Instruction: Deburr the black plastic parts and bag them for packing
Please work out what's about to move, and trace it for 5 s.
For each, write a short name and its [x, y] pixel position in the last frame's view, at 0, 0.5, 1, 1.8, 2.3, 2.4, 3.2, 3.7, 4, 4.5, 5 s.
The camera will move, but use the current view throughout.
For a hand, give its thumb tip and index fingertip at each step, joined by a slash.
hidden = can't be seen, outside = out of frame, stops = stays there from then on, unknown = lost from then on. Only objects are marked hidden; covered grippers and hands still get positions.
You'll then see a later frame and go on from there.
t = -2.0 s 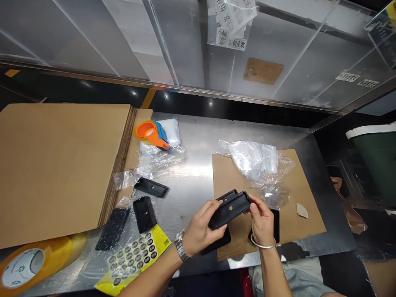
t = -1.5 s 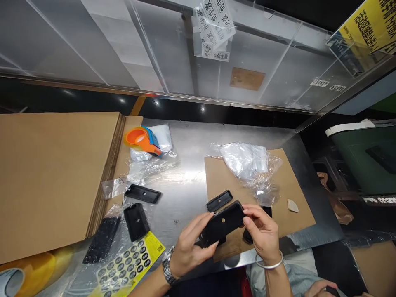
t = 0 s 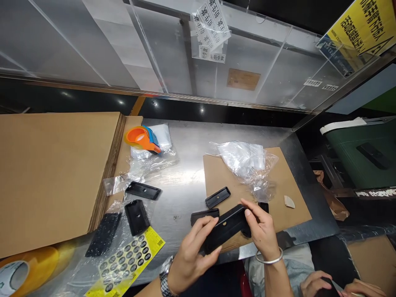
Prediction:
black plastic shell: [225, 229] [231, 223] [231, 224] [232, 225] [224, 218] [218, 208] [212, 185] stops
black plastic shell: [204, 215] [204, 215] [204, 215] [204, 215] [204, 215] [204, 216] [205, 218] [211, 223] [213, 232] [209, 219] [209, 218]
left hand: [214, 243]/[220, 220] [214, 239]/[220, 214] [220, 233]/[228, 219] [225, 231]/[231, 222] [221, 224]/[221, 211] [211, 206]/[213, 200] [195, 189]/[198, 186] [202, 217]/[208, 216] [208, 227]/[216, 223] [204, 219]/[209, 213] [206, 217]/[210, 213]
right hand: [245, 212]/[241, 201] [245, 210]/[244, 197] [241, 210]/[241, 199] [239, 212]/[239, 202] [235, 206]/[234, 202] [240, 203]/[236, 199] [219, 215]/[219, 218] [230, 215]/[230, 223] [234, 218]/[234, 226] [230, 221]/[229, 224] [229, 229]/[228, 236]

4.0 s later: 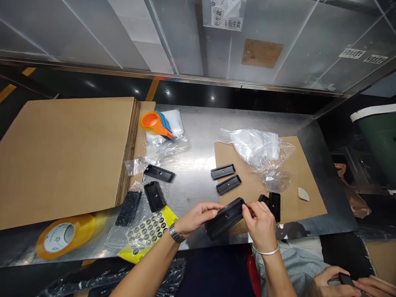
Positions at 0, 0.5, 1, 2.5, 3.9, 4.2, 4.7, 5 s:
black plastic shell: [225, 217] [220, 204] [220, 203] [216, 203] stops
black plastic shell: [220, 220] [220, 220] [225, 220] [235, 225] [247, 225] [246, 225] [250, 225] [252, 225]
left hand: [220, 212]/[227, 209] [215, 204]/[220, 198] [217, 202]/[221, 199] [236, 219]/[245, 212] [232, 240]/[245, 220] [234, 237]/[244, 222] [239, 231]/[245, 222] [239, 238]/[246, 223]
right hand: [245, 206]/[245, 213] [240, 208]/[239, 211] [239, 215]/[238, 221] [242, 214]/[240, 204] [254, 211]/[251, 202] [253, 212]/[251, 203] [257, 211]/[252, 201] [261, 211]/[252, 200]

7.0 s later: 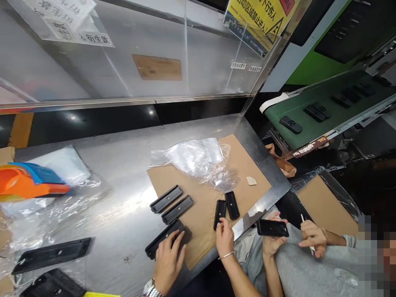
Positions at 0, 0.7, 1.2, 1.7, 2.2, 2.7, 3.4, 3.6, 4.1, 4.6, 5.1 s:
black plastic shell: [220, 214] [229, 218] [224, 244] [225, 255] [226, 276] outside outside outside outside outside outside
left hand: [185, 246]/[185, 233] [215, 212]/[224, 208] [211, 223]/[227, 224] [211, 229]/[227, 230] [211, 236]/[229, 239] [219, 243]/[239, 247] outside/[230, 280] outside/[231, 284] outside/[234, 291] outside/[229, 286] outside/[229, 292]
right hand: [221, 224]/[220, 219] [230, 234]/[240, 220] [221, 269]/[239, 244] [231, 281]/[228, 275] [239, 296]/outside [250, 256]/[246, 235] [262, 242]/[256, 232] [259, 244]/[253, 232] [257, 258]/[255, 239] [258, 243]/[251, 227] [257, 240]/[248, 230]

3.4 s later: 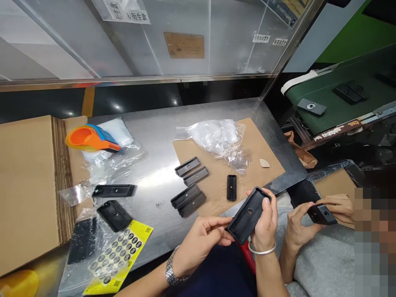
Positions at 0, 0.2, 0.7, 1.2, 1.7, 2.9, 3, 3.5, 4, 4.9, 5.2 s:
black plastic shell: [248, 214] [247, 217] [247, 220] [247, 217] [247, 216] [222, 210] stops
left hand: [232, 229]/[235, 222] [233, 230]/[236, 224] [230, 235]/[238, 230] [230, 231]/[234, 226] [232, 232]/[233, 228] [217, 216]/[228, 211] [217, 217]/[229, 209] stops
right hand: [267, 198]/[262, 192] [264, 199]/[259, 193] [260, 208]/[260, 197] [264, 201]/[258, 191] [262, 197]/[255, 191] [225, 245]/[219, 242] [224, 245]/[218, 243] [222, 248]/[220, 250] [224, 245]/[217, 244] [224, 246]/[224, 250] [234, 240]/[230, 245]

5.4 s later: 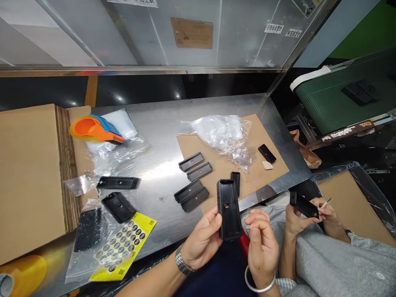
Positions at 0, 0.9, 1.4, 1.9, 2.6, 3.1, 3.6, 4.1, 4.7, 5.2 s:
black plastic shell: [229, 210] [224, 195] [225, 183] [224, 181] hidden hidden hidden hidden hidden [218, 176]
black plastic shell: hidden hidden [251, 174] [248, 176] [231, 192] [227, 195] [224, 199] [223, 200] [222, 197] [219, 198]
left hand: [224, 215]/[234, 206] [222, 197]/[222, 189] [223, 192]/[220, 182] [227, 193]/[227, 182] [224, 179]/[241, 185] [219, 182]/[238, 188] [216, 184]/[236, 192] [216, 185]/[236, 193] [212, 183]/[234, 189] [204, 186]/[228, 187]
right hand: [254, 229]/[248, 231] [249, 204]/[245, 206] [252, 187]/[252, 182] [244, 175]/[246, 172] [250, 203]/[250, 187] [240, 217]/[237, 209] [239, 223]/[233, 214] [238, 226]/[232, 219] [235, 228]/[230, 220] [236, 225]/[229, 223]

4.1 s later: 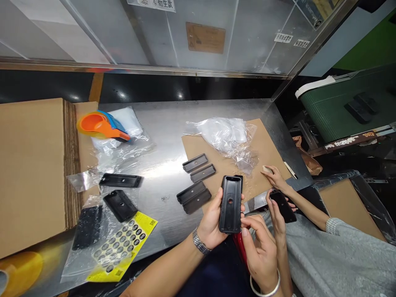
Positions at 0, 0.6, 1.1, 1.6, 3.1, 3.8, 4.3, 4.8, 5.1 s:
black plastic shell: [231, 204] [230, 201] [228, 201] [229, 200] [233, 201] [236, 209] [237, 219] [234, 213] [217, 208]
left hand: [223, 188]/[244, 197] [219, 186]/[242, 193] [212, 189]/[236, 191] [215, 188]/[238, 189] [223, 188]/[243, 194] [228, 194]/[246, 200] [233, 200]/[252, 217] [231, 198]/[244, 205] [221, 198]/[223, 199]
right hand: [245, 231]/[240, 224] [242, 233]/[239, 225] [244, 230]/[238, 228] [250, 222]/[248, 214] [238, 233]/[234, 221] [255, 214]/[251, 206] [254, 204]/[249, 196] [249, 199]/[246, 195] [244, 197]/[245, 196]

